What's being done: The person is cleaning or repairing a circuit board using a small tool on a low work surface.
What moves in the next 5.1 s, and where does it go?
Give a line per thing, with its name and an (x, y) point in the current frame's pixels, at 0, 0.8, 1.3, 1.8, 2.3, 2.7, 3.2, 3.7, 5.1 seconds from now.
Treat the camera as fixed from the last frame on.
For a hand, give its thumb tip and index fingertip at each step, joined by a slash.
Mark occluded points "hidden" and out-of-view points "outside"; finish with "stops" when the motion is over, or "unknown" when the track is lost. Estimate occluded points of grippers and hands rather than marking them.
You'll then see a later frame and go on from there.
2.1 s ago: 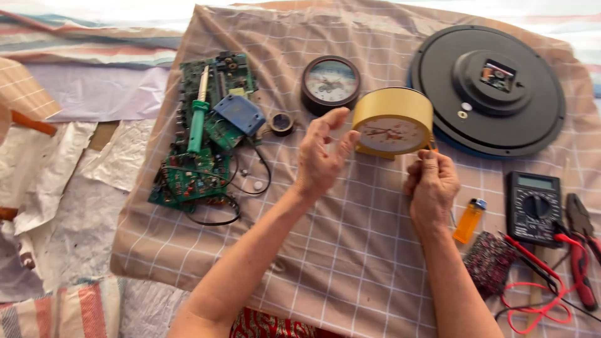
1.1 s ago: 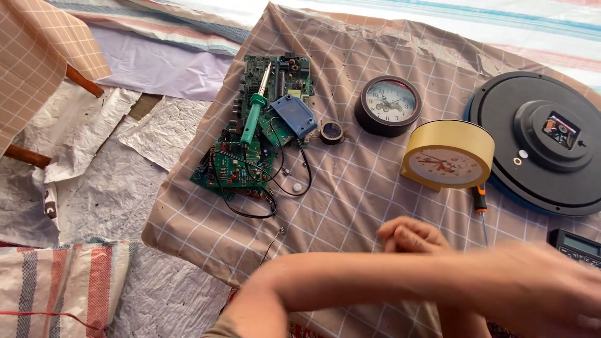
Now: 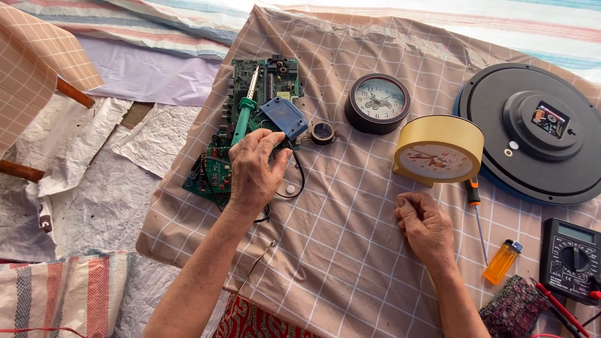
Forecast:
green soldering iron: (246, 110) (238, 106) (294, 120) (306, 141) stops
small green circuit board: (220, 169) (220, 169) (220, 169) (220, 169) (225, 167) (227, 168) (185, 147) (360, 216) (418, 196)
left hand: (291, 152)/(285, 135) (241, 122)/(230, 112) (294, 140)/(292, 131) (313, 165)/(307, 151) (241, 160)/(205, 150) (241, 166)/(216, 149) (186, 135)/(152, 125) (367, 182)/(360, 153) (392, 187)/(404, 173)
right hand: (402, 199)/(400, 201) (398, 199)/(397, 200) (397, 200)/(396, 200) (395, 199)/(394, 200) (396, 197)/(396, 198) (396, 198)/(395, 199) (397, 197)/(396, 198) (414, 192)/(411, 193) (579, 214)/(591, 206)

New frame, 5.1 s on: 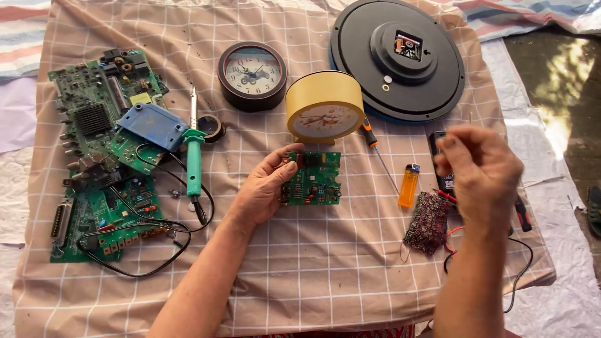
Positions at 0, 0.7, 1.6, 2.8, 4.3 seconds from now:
dark speckled cleaning cloth: (428, 223) (429, 230) (364, 158) (360, 161) hidden
right hand: (447, 140)/(454, 130) (439, 219)/(444, 206) (366, 139)/(364, 126) (348, 158)/(352, 148) (338, 167)/(331, 162)

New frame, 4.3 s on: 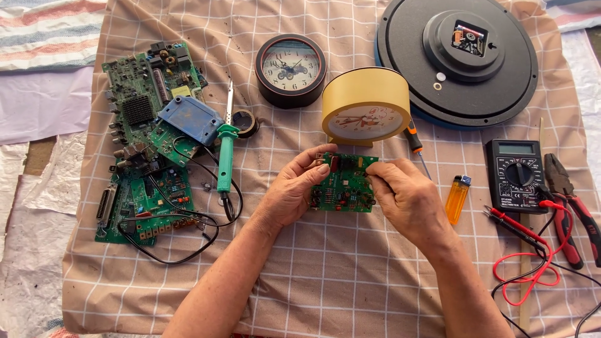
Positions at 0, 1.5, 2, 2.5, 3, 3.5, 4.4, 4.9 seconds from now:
small green circuit board: (344, 183) (343, 182) (343, 181) (339, 174) (339, 173) stops
dark speckled cleaning cloth: hidden hidden hidden (396, 176) (393, 187) (398, 188) (377, 197) (374, 199)
left hand: (325, 166)/(330, 144) (327, 166)/(332, 145) (326, 166)/(330, 144) (317, 157)/(322, 139) stops
right hand: (372, 177)/(365, 172) (359, 180)/(353, 174) (359, 177)/(354, 171) (382, 179)/(385, 164) (380, 189)/(379, 180) (387, 191)/(385, 184) (369, 201)/(369, 192) (366, 203)/(367, 194)

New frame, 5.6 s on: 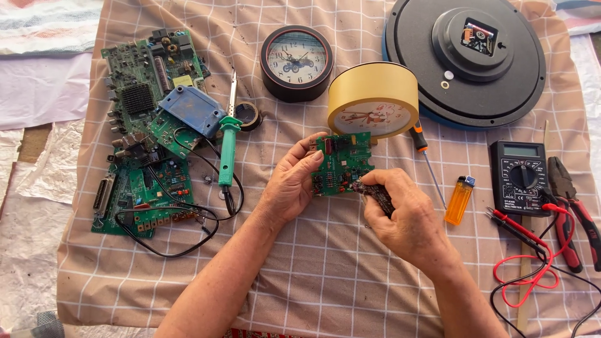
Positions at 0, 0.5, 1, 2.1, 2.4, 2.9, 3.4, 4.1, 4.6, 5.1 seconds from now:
dark speckled cleaning cloth: (375, 195) hidden hidden (382, 188) (367, 201) (375, 194) (400, 175) (396, 176) (391, 177) (390, 173)
right hand: (366, 199)/(362, 180) (339, 201)/(330, 194) (334, 205)/(325, 203) (373, 183)/(367, 179) (361, 200)/(351, 194) (367, 192)/(359, 183) (389, 178)/(384, 164) (385, 178)/(379, 169) (380, 175)/(375, 165) (378, 166)/(374, 158)

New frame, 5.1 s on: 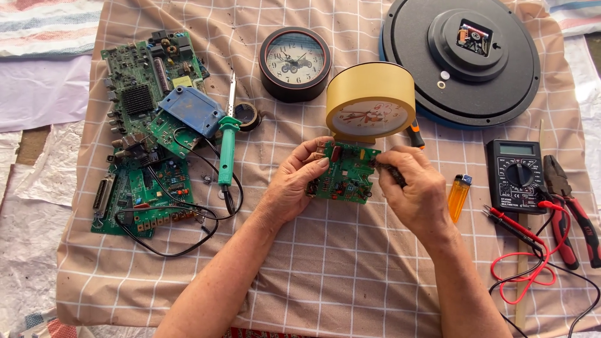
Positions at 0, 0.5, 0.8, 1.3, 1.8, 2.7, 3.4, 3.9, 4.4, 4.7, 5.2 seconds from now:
small green circuit board: (346, 172) (350, 171) (348, 172) (349, 172) (347, 181) (342, 182) (343, 179) (343, 178) (345, 189) stops
dark speckled cleaning cloth: (393, 173) (405, 168) (386, 178) (391, 175) (379, 178) (366, 184) (373, 187) (365, 190) (374, 192) (372, 194) (367, 191)
left hand: (325, 160)/(327, 137) (329, 161)/(331, 137) (329, 163)/(331, 139) (331, 165)/(333, 138) (339, 179)/(344, 148) (342, 179)/(349, 152) (321, 155)/(345, 145) (327, 165)/(341, 139) (353, 191)/(357, 164) (346, 186)/(348, 177) (344, 185)/(346, 182)
right hand: (381, 166)/(377, 158) (394, 162)/(392, 155) (377, 171)/(372, 162) (379, 171)/(379, 160) (369, 174)/(372, 167) (359, 182)/(356, 174) (359, 183)/(365, 176) (352, 187)/(352, 179) (355, 190)/(363, 176) (356, 189)/(364, 172) (350, 191)/(354, 179)

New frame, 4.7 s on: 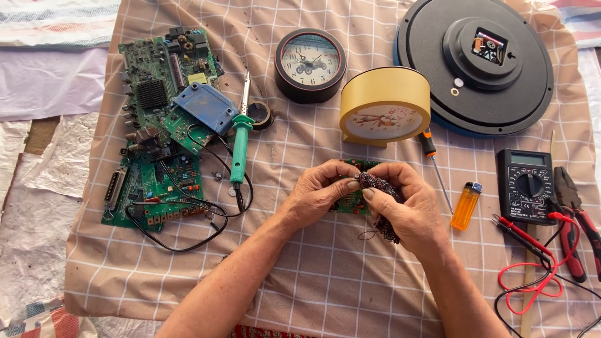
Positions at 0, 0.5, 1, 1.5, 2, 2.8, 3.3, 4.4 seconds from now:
dark speckled cleaning cloth: (381, 197) (376, 193) (372, 197) (379, 199) (403, 181) (374, 184) (407, 177) (416, 183)
left hand: (355, 188)/(358, 179) (354, 187)/(355, 185) (358, 194)/(356, 187) (359, 192)/(358, 185) (343, 179)/(349, 139) (342, 169)/(355, 149) stops
right hand: (365, 192)/(373, 175) (359, 194)/(363, 181) (358, 193)/(358, 185) (366, 189)/(362, 176) (390, 181)/(396, 170) (371, 185)/(367, 174) (397, 176)/(397, 163) (412, 189)/(405, 170)

